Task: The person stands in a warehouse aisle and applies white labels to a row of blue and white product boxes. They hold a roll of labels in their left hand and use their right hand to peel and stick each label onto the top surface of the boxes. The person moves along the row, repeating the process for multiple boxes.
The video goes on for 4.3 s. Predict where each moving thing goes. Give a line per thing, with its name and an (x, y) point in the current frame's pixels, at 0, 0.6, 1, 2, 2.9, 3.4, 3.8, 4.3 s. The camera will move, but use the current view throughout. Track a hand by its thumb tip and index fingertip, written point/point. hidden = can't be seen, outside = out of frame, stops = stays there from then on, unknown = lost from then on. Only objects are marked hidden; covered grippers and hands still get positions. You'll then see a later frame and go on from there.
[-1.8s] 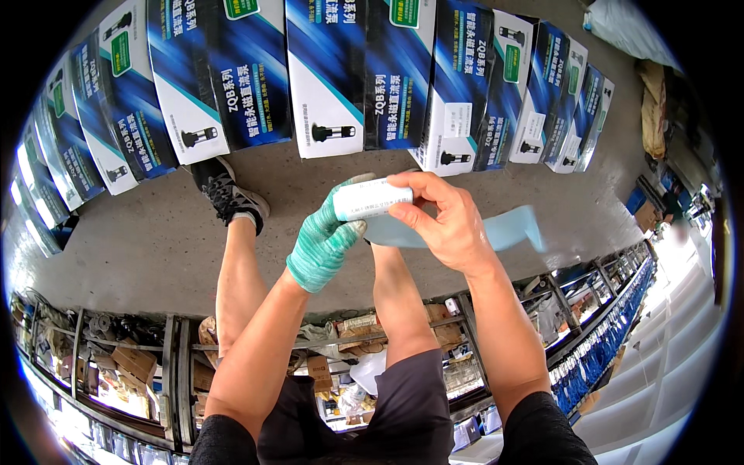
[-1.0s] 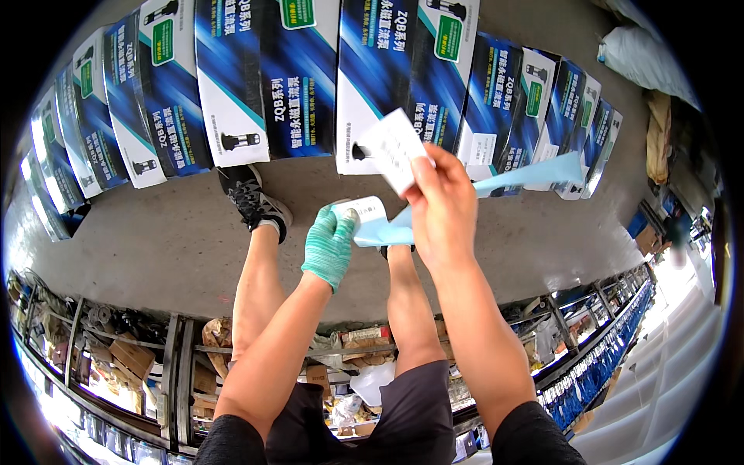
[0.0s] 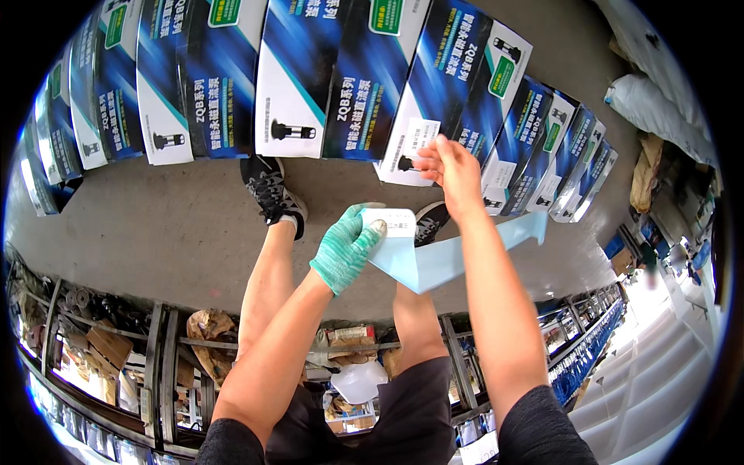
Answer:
label roll with blue backing strip: (388, 223) (349, 217) (344, 267) (217, 230) (181, 195) (138, 204) (103, 234) (133, 233)
white printed label: hidden (348, 221) (349, 277) (304, 98) (293, 101) stops
white printed label: hidden hidden hidden hidden hidden (151, 202) (112, 234) (188, 96)
left hand: (383, 227)/(385, 212) (333, 255)/(346, 207) (316, 291)/(350, 243) (209, 240)/(219, 225) (171, 218)/(190, 182) (132, 226)/(157, 202) (103, 210)/(132, 208) (119, 233)/(135, 232)
right hand: (443, 138)/(433, 148) (381, 249)/(392, 192) (387, 291)/(382, 272) (318, 113)/(330, 110) (216, 123)/(227, 114) (141, 221)/(137, 191) (100, 279)/(80, 274) (180, 112)/(194, 105)

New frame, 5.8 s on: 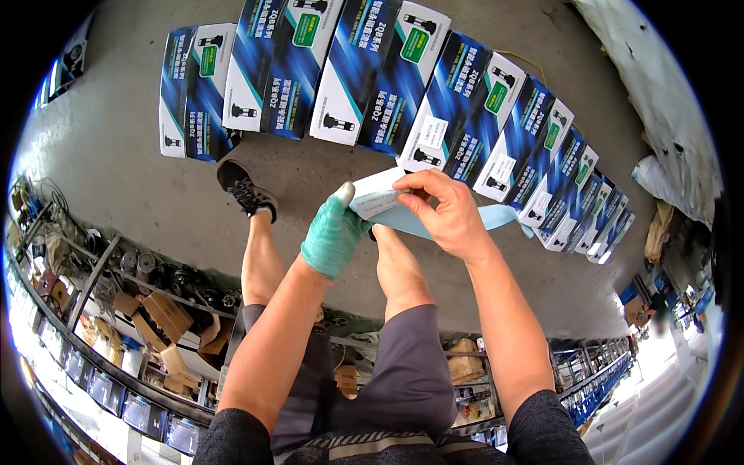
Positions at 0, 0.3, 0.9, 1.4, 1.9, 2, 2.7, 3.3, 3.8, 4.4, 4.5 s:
label roll with blue backing strip: (378, 193) (341, 187) (259, 210) (258, 201) (232, 172) (230, 172) (221, 189) (204, 205) (210, 199) stops
white printed label: (379, 195) (338, 186) (344, 96) (337, 99) stops
white printed label: hidden hidden hidden hidden (200, 170) (197, 170) (140, 194) (246, 84) (243, 107) stops
left hand: (357, 188)/(379, 178) (324, 179)/(345, 178) (240, 209)/(252, 203) (242, 202)/(252, 200) (234, 193)/(244, 170) (231, 194)/(241, 169) (204, 190)/(220, 188) (190, 207)/(204, 206) (194, 201)/(211, 199) stops
right hand: (401, 199)/(396, 185) (362, 206)/(356, 199) (358, 109)/(364, 109) (358, 104)/(357, 107) (232, 173)/(233, 150) (231, 174)/(232, 152) (189, 185)/(183, 176) (269, 94)/(273, 93) (271, 118)/(278, 116) (272, 125)/(275, 128) (264, 121)/(268, 127)

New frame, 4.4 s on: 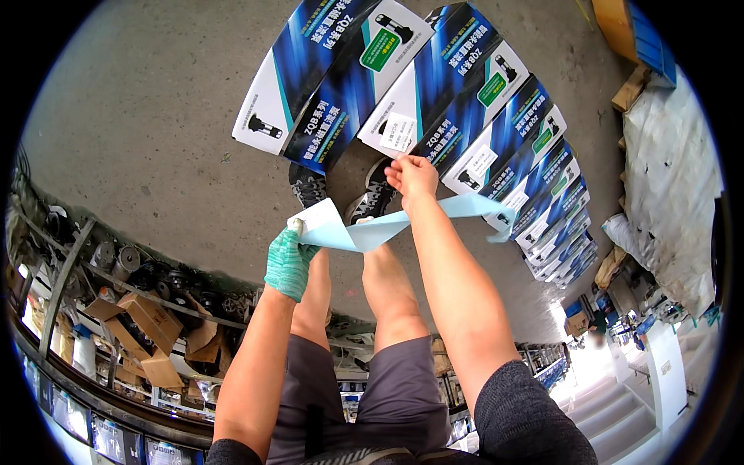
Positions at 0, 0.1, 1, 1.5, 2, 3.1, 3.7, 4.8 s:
label roll with blue backing strip: (315, 221) (315, 221) (361, 228) (277, 221) (193, 219) (137, 268) outside outside
white printed label: hidden hidden (361, 224) (284, 219) (287, 106) (168, 135) hidden hidden
left hand: (295, 221)/(307, 219) (294, 221)/(307, 219) (348, 251)/(350, 214) (260, 209)/(281, 204) (174, 218)/(192, 215) (122, 294)/(143, 259) outside outside
right hand: (400, 153)/(400, 156) (397, 147)/(395, 153) (391, 247)/(388, 210) (303, 259)/(288, 250) (289, 123)/(292, 121) (214, 157)/(214, 151) unknown

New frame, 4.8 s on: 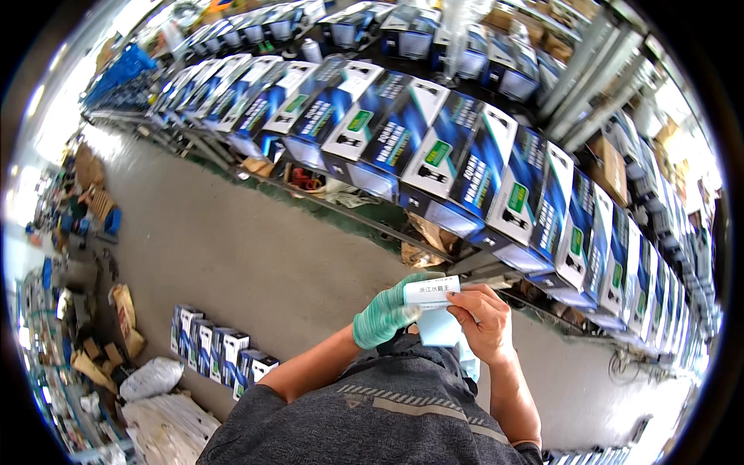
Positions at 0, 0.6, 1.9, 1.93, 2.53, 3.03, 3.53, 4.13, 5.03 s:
label roll with blue backing strip: (431, 292) (363, 235) (359, 169) (362, 170) (416, 160) (421, 167) (391, 175) (390, 197) (460, 169)
white printed label: (432, 291) (422, 193) (421, 103) stops
white printed label: hidden hidden hidden hidden (420, 148) (428, 157) (467, 147) (497, 137) (498, 133)
left hand: (419, 304)/(433, 279) (344, 238)/(360, 231) (348, 173)/(354, 169) (353, 174)/(358, 170) (423, 178)/(414, 156) (404, 165)/(417, 169) (383, 174)/(393, 176) (378, 201)/(383, 197) (464, 184)/(443, 163)
right hand: (451, 309)/(453, 296) (440, 182)/(438, 172) (431, 90)/(428, 88) (426, 92)/(421, 90) (439, 162)/(429, 145) (446, 168)/(439, 156) (474, 156)/(473, 147) (495, 135)/(490, 128) (481, 175)/(472, 146)

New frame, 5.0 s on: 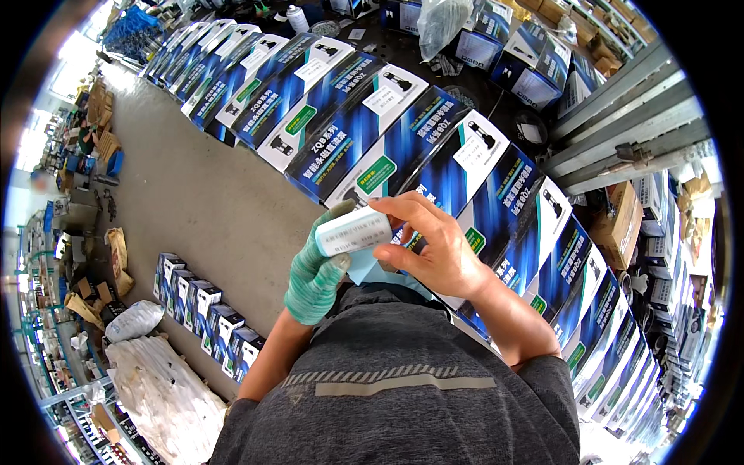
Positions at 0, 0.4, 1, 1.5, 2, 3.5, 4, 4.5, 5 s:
label roll with blue backing strip: (353, 231) (383, 260) (395, 268) (383, 245) (369, 256) (410, 384) (444, 396) (444, 372) (436, 386)
white printed label: (355, 231) (386, 260) (401, 274) (466, 316) (544, 234) stops
white printed label: hidden hidden hidden hidden hidden (412, 392) (450, 407) (538, 429) (588, 296)
left hand: (350, 256)/(348, 210) (364, 281)/(382, 250) (370, 266)/(393, 252) (366, 253)/(385, 239) (352, 261)/(365, 246) (396, 400)/(411, 366) (420, 399)/(437, 371) (427, 387)/(437, 365) (420, 404)/(424, 379)
right hand: (380, 246)/(376, 205) (408, 268)/(405, 255) (420, 286)/(420, 279) (482, 303)/(481, 302) (549, 219)/(546, 213) (433, 396)/(429, 390) (470, 408)/(467, 412) (542, 407)/(545, 407) (588, 278)/(588, 271)

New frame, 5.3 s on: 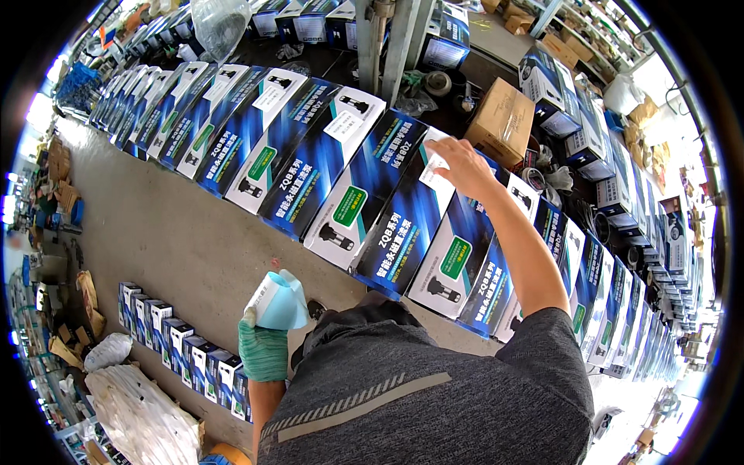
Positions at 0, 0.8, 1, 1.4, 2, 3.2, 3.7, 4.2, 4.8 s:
label roll with blue backing strip: (273, 296) (330, 295) (337, 310) (347, 351) (380, 364) (397, 360) (463, 353) (477, 355) (440, 329)
white printed label: hidden (330, 294) (338, 306) (351, 346) (381, 361) (507, 213) (530, 229) stops
white printed label: hidden hidden hidden hidden hidden hidden (463, 354) (477, 352) (559, 361)
left hand: (247, 310)/(264, 294) (327, 321)/(325, 283) (343, 333)/(332, 297) (318, 362)/(350, 331) (355, 372)/(371, 343) (383, 377)/(387, 355) (468, 376)/(451, 338) (465, 376)/(464, 344) (434, 343)/(431, 321)
right hand: (441, 165)/(432, 147) (362, 298)/(346, 263) (368, 313)/(351, 280) (378, 361)/(365, 357) (418, 376)/(411, 384) (524, 195)/(522, 187) (502, 350)/(497, 324) (499, 356)/(499, 348) (566, 344)/(567, 344)

